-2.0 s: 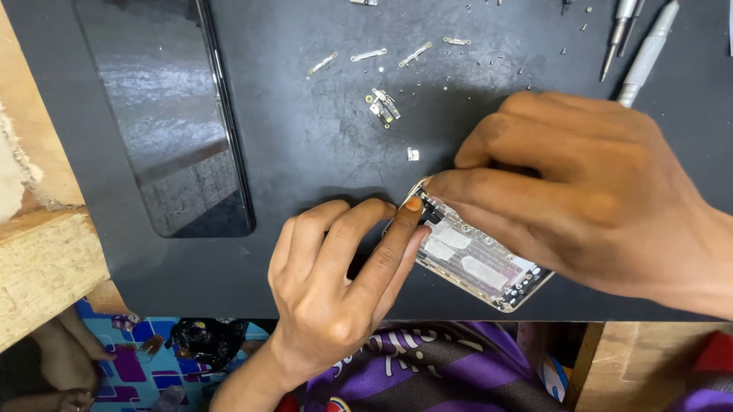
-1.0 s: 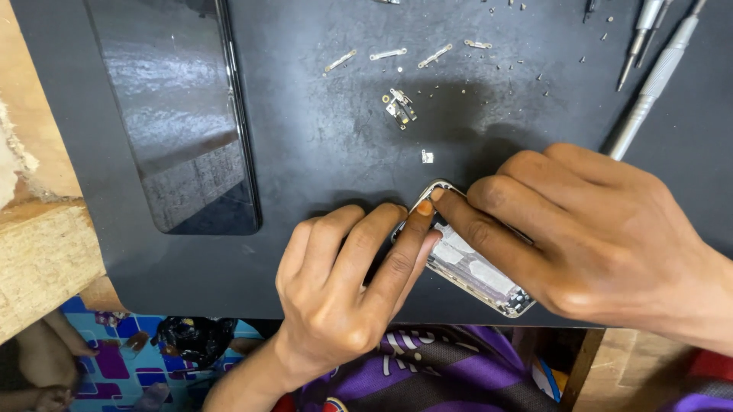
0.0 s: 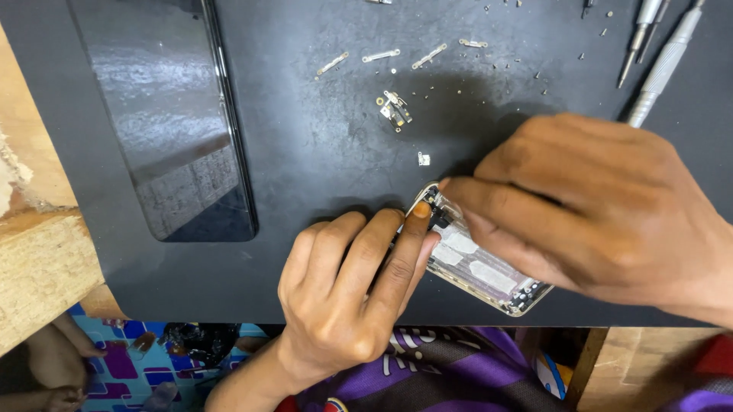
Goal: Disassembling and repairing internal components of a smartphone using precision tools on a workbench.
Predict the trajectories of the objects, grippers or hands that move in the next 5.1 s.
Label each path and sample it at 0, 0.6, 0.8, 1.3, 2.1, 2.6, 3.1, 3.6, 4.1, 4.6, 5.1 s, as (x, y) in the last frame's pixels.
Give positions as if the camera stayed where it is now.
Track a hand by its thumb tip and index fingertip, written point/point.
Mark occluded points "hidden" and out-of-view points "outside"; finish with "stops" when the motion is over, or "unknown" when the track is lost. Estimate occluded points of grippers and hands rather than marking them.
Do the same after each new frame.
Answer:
left hand: (438, 235)/(422, 215) (438, 238)/(418, 220) (439, 235)/(420, 220) (430, 236)/(411, 232) (423, 195)/(415, 211) (409, 189)/(408, 224) (421, 184)/(411, 217) (428, 188)/(417, 198) (421, 193)/(420, 199) stops
right hand: (455, 200)/(456, 188) (430, 186)/(440, 180) (437, 158)/(474, 195) (450, 162)/(507, 235) (462, 168)/(494, 209) (457, 212)/(463, 200) (474, 206)/(449, 189) (473, 222)/(441, 188) (474, 212)/(444, 192) (470, 217)/(443, 190) (457, 212)/(444, 190)

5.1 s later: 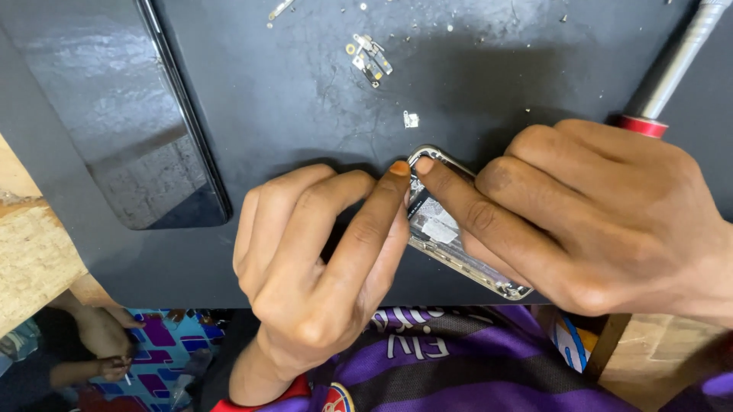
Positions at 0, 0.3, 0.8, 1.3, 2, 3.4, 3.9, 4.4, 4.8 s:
small black flex cable: (417, 195) (419, 194) hidden hidden hidden (431, 200) hidden hidden hidden
left hand: (397, 175)/(397, 176) (398, 180)/(398, 179) (418, 198)/(402, 196) (432, 217)/(405, 194) (431, 219)/(408, 195) (423, 225)/(402, 198) (434, 242)/(397, 207) (431, 255)/(393, 223) (394, 213)/(377, 213)
right hand: (448, 192)/(433, 166) (464, 183)/(432, 166) (462, 187)/(429, 164) (456, 196)/(429, 170) (454, 190)/(432, 166) (426, 141)/(435, 140) (472, 92)/(517, 165) (438, 122)/(506, 187) (458, 116)/(513, 190)

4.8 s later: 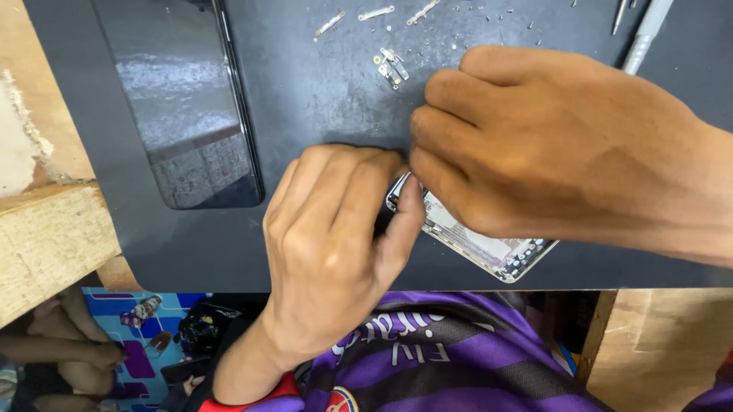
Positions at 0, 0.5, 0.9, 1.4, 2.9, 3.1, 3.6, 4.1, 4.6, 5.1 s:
left hand: (412, 171)/(397, 176) (411, 150)/(403, 176) (411, 146)/(407, 176) (417, 143)/(412, 169) (437, 149)/(430, 137) (420, 161)/(421, 150) (424, 166)/(424, 160) (457, 198)/(421, 168) (450, 196)/(423, 164) (431, 142)/(417, 144)
right hand: (460, 106)/(505, 166) (464, 117)/(497, 153) (451, 146)/(464, 138) (462, 156)/(450, 150) (479, 153)/(445, 143) (483, 149)/(445, 144) (482, 148)/(444, 146) (481, 156)/(445, 147) (480, 148)/(441, 146) (474, 152)/(444, 147)

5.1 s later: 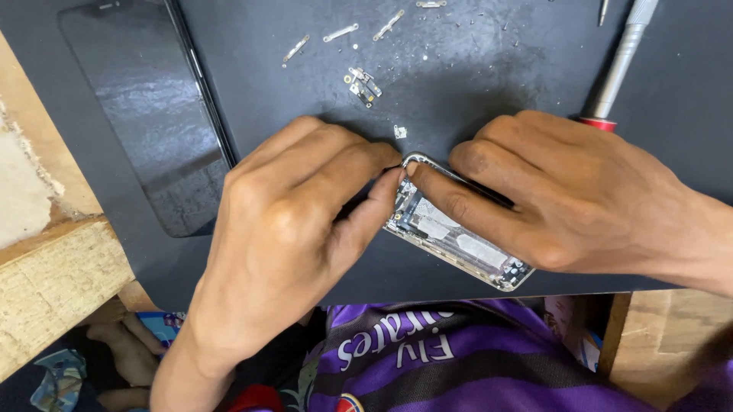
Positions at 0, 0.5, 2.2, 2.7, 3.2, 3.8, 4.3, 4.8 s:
silver precision screwdriver with red cap: (629, 41) (629, 41) (629, 41) (718, 85) (673, 40) (678, 13) (675, 9) (666, 10)
small black flex cable: (409, 193) (413, 196) (436, 198) (430, 195) (430, 195) (433, 189) stops
left hand: (402, 168)/(389, 170) (401, 163)/(390, 166) (399, 179)/(394, 188) (395, 174)/(386, 181) (396, 171)/(388, 184) (404, 168)/(391, 175) stops
right hand: (457, 167)/(424, 165) (453, 169)/(430, 167) (689, 51)/(659, 17) (610, 41)/(638, 37) (687, 28)/(631, 45) outside/(585, 37) (626, 6)/(598, 69) (617, 1)/(573, 50)

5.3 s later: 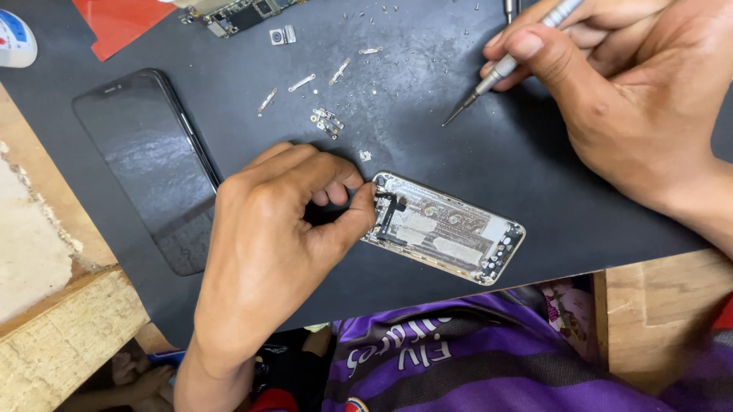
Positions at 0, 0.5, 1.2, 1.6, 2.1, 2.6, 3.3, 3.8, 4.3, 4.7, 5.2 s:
silver precision screwdriver with red cap: (536, 34) (536, 43) (468, 212) (456, 210) (454, 202) (452, 202) (456, 209) (528, 117) (529, 120) (533, 124) (534, 126)
small black flex cable: (393, 201) (392, 203) (404, 199) (411, 196) (413, 199) (411, 200) stops
left hand: (363, 186)/(354, 200) (362, 187)/(352, 203) (370, 182)/(364, 199) (379, 176)/(377, 194) (378, 180)/(376, 198) (373, 183)/(375, 197) (377, 182)/(371, 198) (374, 186)/(368, 200) (375, 184)/(369, 197) stops
right hand: (511, 19)/(506, 54) (515, 28)/(508, 50) (503, 184)/(524, 169) (480, 215)/(478, 206) (478, 206)/(477, 206) (479, 203)/(475, 209) (480, 216)/(479, 211) (543, 125)/(547, 125) (543, 126)/(559, 130) (547, 132)/(556, 137) (551, 132)/(558, 138)

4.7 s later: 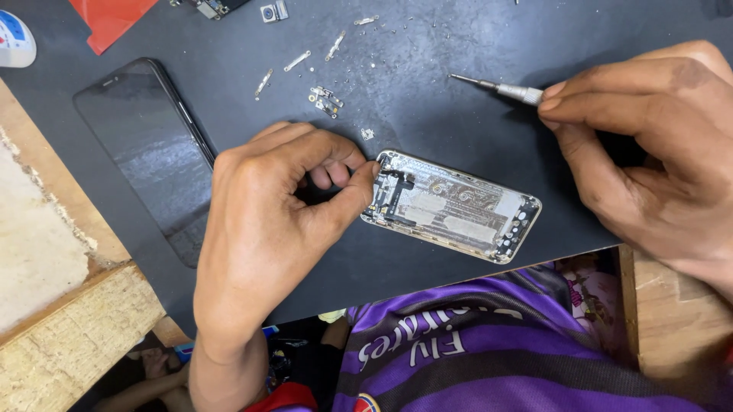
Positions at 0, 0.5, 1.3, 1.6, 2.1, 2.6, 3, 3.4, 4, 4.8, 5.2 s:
silver precision screwdriver with red cap: (528, 95) (529, 98) (447, 183) (445, 182) (445, 181) (446, 185) (463, 187) (487, 173) (466, 183) (453, 185) (448, 181)
left hand: (367, 168)/(358, 184) (368, 167)/(360, 182) (367, 165)/(359, 177) (364, 161)/(358, 177) (365, 163)/(358, 176) (365, 163)/(357, 179) (375, 158)/(366, 169) (381, 161)/(362, 175) (372, 165)/(364, 176) (371, 178)/(383, 167) (373, 179)/(378, 166)
right hand: (544, 103)/(552, 107) (548, 102)/(555, 108) (481, 199)/(472, 198) (474, 191)/(469, 195) (472, 190)/(468, 196) (477, 197)/(469, 197) (494, 197)/(490, 197) (511, 179)/(516, 174) (491, 194)/(491, 194) (481, 195)/(479, 193) (474, 202)/(468, 198)

